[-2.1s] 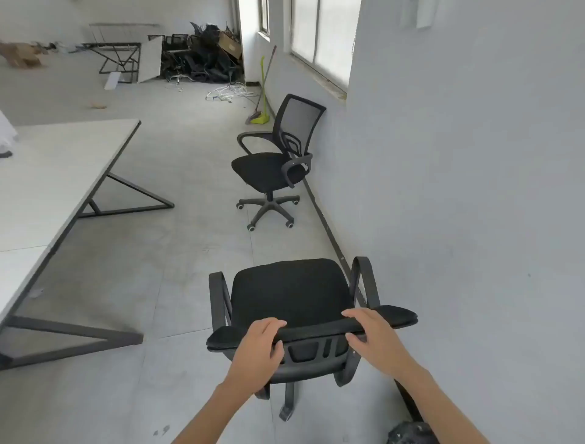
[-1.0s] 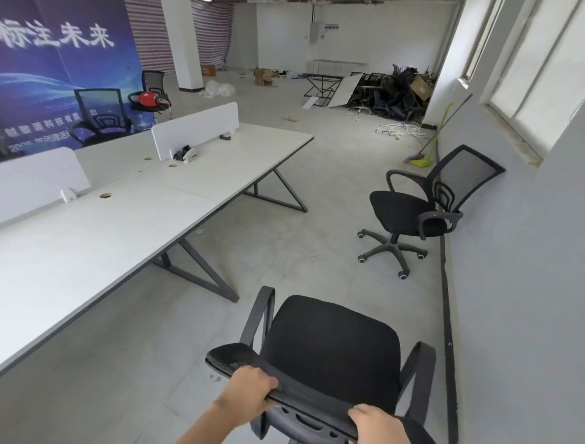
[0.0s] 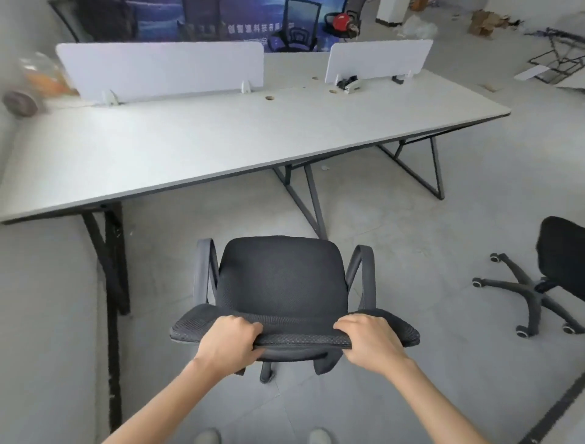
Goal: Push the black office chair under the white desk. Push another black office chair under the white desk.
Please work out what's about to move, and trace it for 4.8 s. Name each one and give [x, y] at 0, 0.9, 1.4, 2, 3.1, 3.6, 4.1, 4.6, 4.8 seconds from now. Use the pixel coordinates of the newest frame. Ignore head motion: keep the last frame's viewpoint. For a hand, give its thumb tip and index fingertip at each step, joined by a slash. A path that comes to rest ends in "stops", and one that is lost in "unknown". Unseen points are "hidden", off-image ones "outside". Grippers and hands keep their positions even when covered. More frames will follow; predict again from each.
black mesh office chair: [285, 302] [261, 255] [195, 201] [181, 187] [207, 187] [207, 187] hidden hidden hidden
left hand: [248, 363]/[240, 350] [246, 287]/[236, 279] [174, 220]/[168, 215] [153, 197]/[148, 191] [253, 251]/[264, 252] [417, 285]/[433, 291] [541, 284]/[559, 290] outside outside
right hand: [347, 342]/[338, 331] [307, 262]/[296, 256] [233, 209]/[230, 209] [206, 187]/[206, 185] [295, 318]/[302, 305] [459, 380]/[469, 368] outside outside outside

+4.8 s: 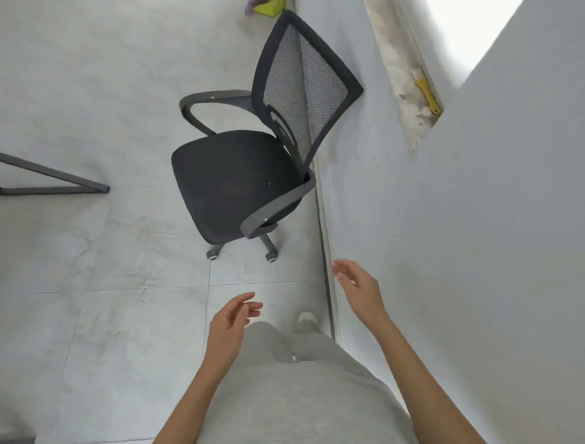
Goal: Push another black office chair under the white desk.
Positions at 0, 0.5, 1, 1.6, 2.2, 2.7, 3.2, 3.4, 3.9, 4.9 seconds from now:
black mesh office chair: [256, 165] [256, 165] [263, 168] [258, 179] [257, 190] [247, 189] [237, 190] [229, 191] [174, 217] [109, 322]
left hand: [244, 306]/[257, 295] [250, 156]/[260, 152] [269, 121]/[278, 119] [317, 127]/[311, 121] [302, 174]/[301, 157] [247, 202]/[250, 186] [196, 209]/[195, 209] [172, 216]/[175, 215] [105, 265]/[114, 263] [139, 348]/[129, 359]
right hand: [339, 275]/[332, 262] [329, 127]/[332, 119] [347, 93]/[342, 89] [333, 155]/[318, 156] [339, 148]/[330, 126] [297, 174]/[291, 171] [245, 195]/[244, 189] [223, 200]/[225, 197] [176, 248]/[173, 235] [155, 243]/[139, 245]

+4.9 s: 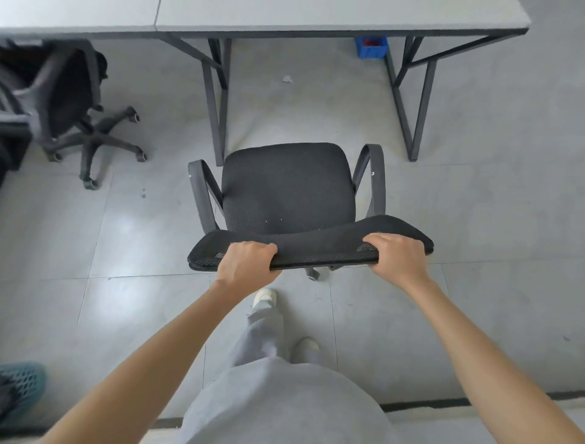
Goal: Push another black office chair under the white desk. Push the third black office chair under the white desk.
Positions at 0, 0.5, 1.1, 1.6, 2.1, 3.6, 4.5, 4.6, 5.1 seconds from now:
black mesh office chair: [294, 211] [263, 171] [228, 101] [238, 63] [237, 50] [410, 18] hidden hidden hidden
left hand: [272, 269]/[263, 264] [215, 206]/[212, 194] [174, 110]/[174, 101] [190, 45]/[193, 41] [196, 34]/[201, 32] [460, 86]/[473, 87] outside outside outside
right hand: [371, 262]/[367, 247] [304, 221]/[308, 216] [248, 145]/[250, 136] [254, 75]/[257, 69] [259, 69]/[262, 59] [533, 122]/[536, 119] outside outside outside

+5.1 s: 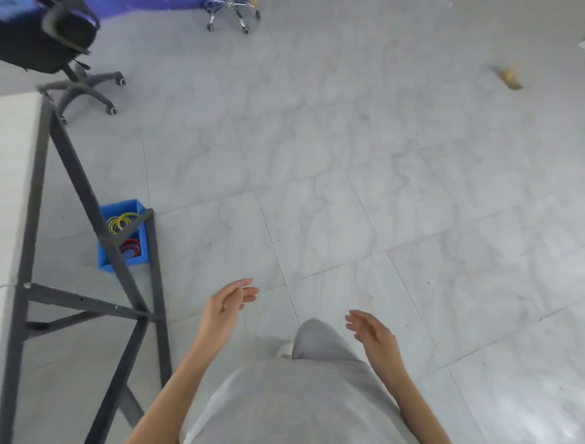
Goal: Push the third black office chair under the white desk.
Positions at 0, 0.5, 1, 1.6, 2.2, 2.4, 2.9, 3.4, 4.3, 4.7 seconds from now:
black mesh office chair: [50, 41] [50, 41] [50, 41] [50, 41] [50, 41] [50, 41] [50, 41] [48, 39] [42, 63] [13, 85]
left hand: [238, 290]/[254, 283] [211, 137]/[222, 128] [152, 55]/[158, 47] outside outside outside outside outside outside outside
right hand: [356, 324]/[347, 315] [288, 120]/[280, 116] [216, 39]/[209, 37] outside outside outside outside outside outside outside

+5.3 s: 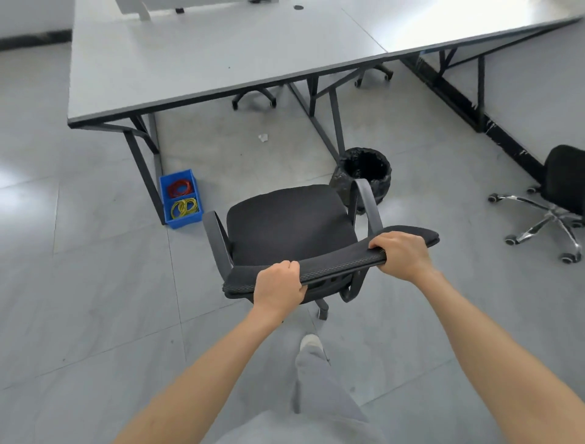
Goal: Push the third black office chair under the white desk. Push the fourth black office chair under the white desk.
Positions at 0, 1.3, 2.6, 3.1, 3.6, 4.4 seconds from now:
black mesh office chair: [297, 245] [286, 156] [283, 143] stops
left hand: [303, 279]/[294, 271] [255, 94]/[256, 92] [278, 114]/[285, 110] [437, 156]/[446, 159] [554, 208]/[573, 213] outside
right hand: [379, 256]/[371, 248] [311, 98]/[308, 93] [317, 145]/[321, 138] [410, 230]/[418, 223] outside outside

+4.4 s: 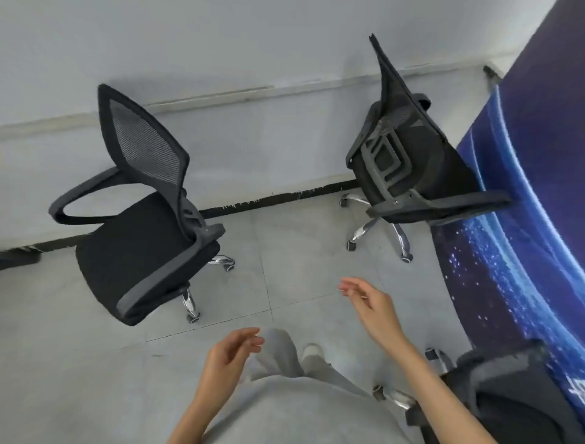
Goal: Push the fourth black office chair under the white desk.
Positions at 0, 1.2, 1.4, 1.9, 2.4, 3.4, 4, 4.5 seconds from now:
black office chair with chrome base: [146, 233] [146, 241] [150, 248] [150, 251] [121, 267] outside outside outside
left hand: [247, 344]/[259, 335] [189, 160]/[184, 158] [172, 168]/[172, 175] [156, 175]/[157, 180] [108, 198]/[107, 203] outside outside outside
right hand: [348, 293]/[339, 284] [173, 92]/[163, 96] [162, 99]/[147, 102] [153, 141]/[149, 148] [105, 156]/[102, 162] outside outside outside

